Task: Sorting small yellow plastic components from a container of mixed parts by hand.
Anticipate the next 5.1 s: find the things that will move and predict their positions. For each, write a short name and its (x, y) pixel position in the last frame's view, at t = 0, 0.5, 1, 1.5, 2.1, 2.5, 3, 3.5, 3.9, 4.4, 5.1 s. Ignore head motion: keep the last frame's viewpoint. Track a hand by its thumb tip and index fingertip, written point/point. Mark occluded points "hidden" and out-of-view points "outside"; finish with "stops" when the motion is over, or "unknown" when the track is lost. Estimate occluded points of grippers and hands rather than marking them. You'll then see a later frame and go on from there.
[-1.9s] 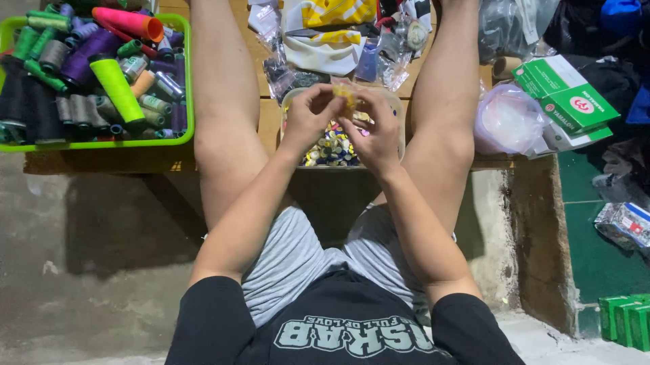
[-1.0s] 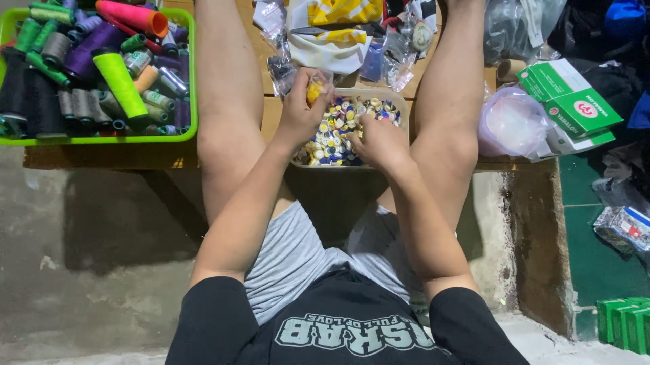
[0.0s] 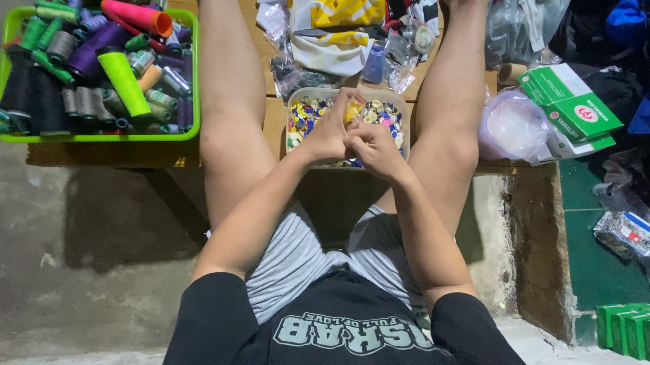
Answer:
small clear plastic bag of yellow buttons: (351, 112) (373, 110) (357, 119) (349, 146) (357, 137) (363, 130) (361, 140) stops
left hand: (364, 151)/(364, 103) (322, 96)/(338, 71) (335, 112)/(344, 126) (322, 124)/(327, 133) (368, 162)/(376, 150) (369, 152)/(369, 136) (361, 124)/(359, 121) (353, 114)/(362, 124) (358, 122)/(357, 101) (364, 158)/(358, 159) (346, 117)/(345, 120)
right hand: (345, 135)/(346, 155) (381, 105)/(369, 101) (362, 119)/(355, 112) (350, 157)/(338, 145) (334, 130)/(343, 99) (336, 127)/(356, 86) (385, 129)/(404, 101) (373, 148)/(364, 140) (326, 158)/(329, 154) (312, 189)/(321, 171) (378, 137)/(368, 151)

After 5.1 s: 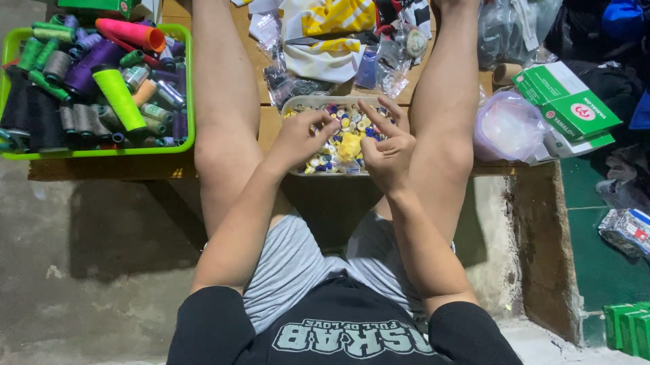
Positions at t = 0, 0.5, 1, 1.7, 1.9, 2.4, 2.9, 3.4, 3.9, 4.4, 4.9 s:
small clear plastic bag of yellow buttons: (348, 148) (348, 148) (345, 136) (335, 132) (336, 128) (349, 131) (352, 120) (337, 106) (330, 111) (329, 115) (324, 110)
left hand: (337, 123)/(337, 126) (343, 165)/(344, 146) (336, 134)/(338, 127) (338, 132)/(337, 93) (345, 134)/(343, 106) (354, 155)/(362, 122) (361, 160)/(364, 119) (351, 135)/(347, 114) (347, 132)/(338, 111) (346, 130)/(337, 111) (344, 124)/(334, 107)
right hand: (370, 142)/(361, 157) (382, 132)/(373, 98) (388, 135)/(367, 111) (336, 143)/(342, 125) (344, 136)/(344, 125) (356, 133)/(355, 127) (359, 122)/(357, 124) (370, 108)/(360, 115) (340, 177)/(347, 177) stops

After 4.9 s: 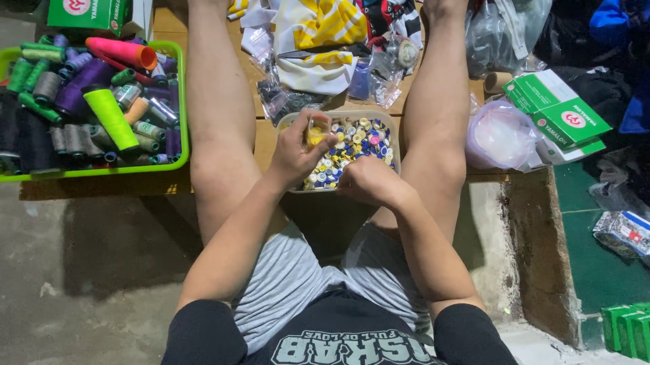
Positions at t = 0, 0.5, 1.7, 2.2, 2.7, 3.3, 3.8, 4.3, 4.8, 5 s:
small clear plastic bag of yellow buttons: (317, 132) (321, 101) (325, 125) (334, 132) (336, 133) (307, 108) (313, 111) (317, 114) (323, 129) (338, 155)
left hand: (337, 138)/(327, 122) (343, 110)/(335, 97) (340, 133)/(335, 114) (344, 145)/(339, 127) (345, 147)/(340, 129) (330, 108)/(319, 98) (332, 111)/(323, 98) (333, 117)/(325, 102) (339, 136)/(328, 124) (350, 166)/(351, 153)
right hand: (336, 192)/(343, 191) (353, 137)/(347, 134) (345, 124)/(346, 117) (350, 122)/(354, 118) (351, 122)/(352, 117) (354, 144)/(347, 138) (324, 129)/(324, 128) (317, 132)/(326, 122) (362, 159)/(360, 163) (365, 114)/(359, 111)

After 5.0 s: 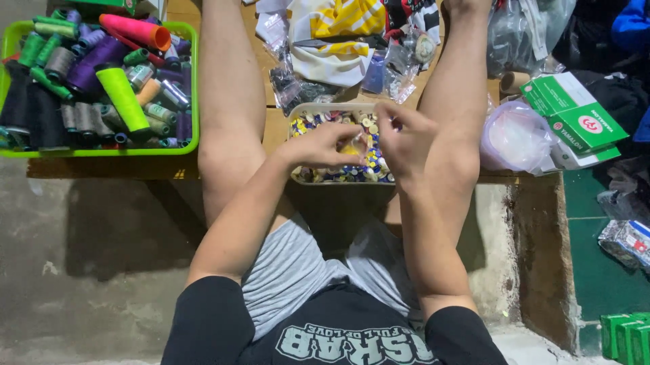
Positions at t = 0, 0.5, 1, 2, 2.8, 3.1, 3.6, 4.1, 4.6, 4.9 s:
small clear plastic bag of yellow buttons: (351, 148) (355, 152) (365, 154) (335, 115) (313, 94) (314, 96) (316, 98) (317, 99) (336, 114) (337, 116)
left hand: (363, 160)/(365, 147) (364, 169)/(374, 150) (381, 172)/(387, 157) (353, 127)/(350, 108) (333, 93)/(324, 86) (335, 96)/(325, 86) (338, 99)/(327, 89) (335, 102)/(330, 86) (351, 124)/(346, 107) (353, 126)/(348, 108)
right hand: (382, 108)/(376, 105) (396, 99)/(392, 100) (375, 99)/(375, 95) (368, 108)/(363, 102) (328, 146)/(325, 134) (355, 143)/(349, 141) (309, 149)/(314, 147) (334, 147)/(331, 143) (354, 150)/(356, 141) (355, 152)/(357, 147)

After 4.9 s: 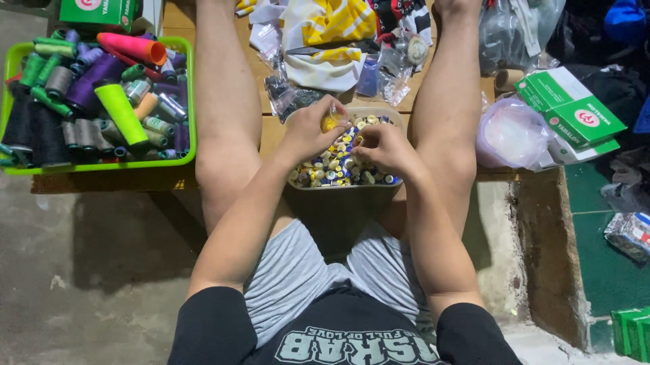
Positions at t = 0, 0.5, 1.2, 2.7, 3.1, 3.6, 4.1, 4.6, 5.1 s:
small clear plastic bag of yellow buttons: (331, 121) (331, 121) (344, 130) (329, 117) (328, 117) (332, 122) (340, 125) (315, 106) (313, 103)
left hand: (348, 130)/(342, 112) (346, 127)/(340, 109) (354, 142)/(348, 123) (342, 127)/(335, 109) (341, 125)/(334, 109) (343, 131)/(336, 115) (345, 135)/(339, 118) (332, 106)/(326, 96) (333, 102)/(322, 95)
right hand: (352, 156)/(353, 150) (361, 138)/(354, 128) (359, 123)/(357, 109) (344, 143)/(345, 140) (349, 138)/(349, 132) (363, 114)/(362, 108) (356, 124)/(351, 111) (335, 130)/(340, 123) (331, 137)/(334, 139)

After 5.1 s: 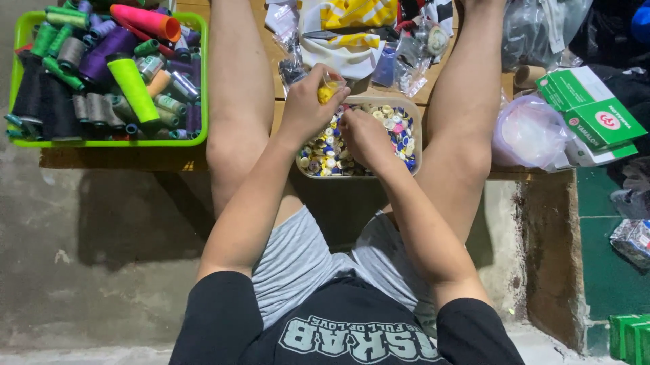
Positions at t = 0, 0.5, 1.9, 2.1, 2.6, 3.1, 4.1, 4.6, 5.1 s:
small clear plastic bag of yellow buttons: (328, 89) (316, 86) (317, 85) (316, 86) (318, 88) (320, 88) (323, 90) (323, 90) (339, 105)
left hand: (348, 90)/(338, 82) (338, 83)/(325, 75) (339, 86)/(325, 75) (337, 84)/(324, 76) (341, 85)/(328, 76) (342, 87)/(330, 79) (345, 90)/(332, 81) (344, 92)/(333, 82) (351, 109)/(342, 98)
right hand: (342, 126)/(346, 128) (343, 119)/(343, 124) (307, 131)/(309, 122) (320, 130)/(314, 125) (338, 122)/(333, 120) (350, 128)/(335, 123) (334, 133)/(329, 133) (329, 138)/(328, 141) (358, 86)/(354, 85)

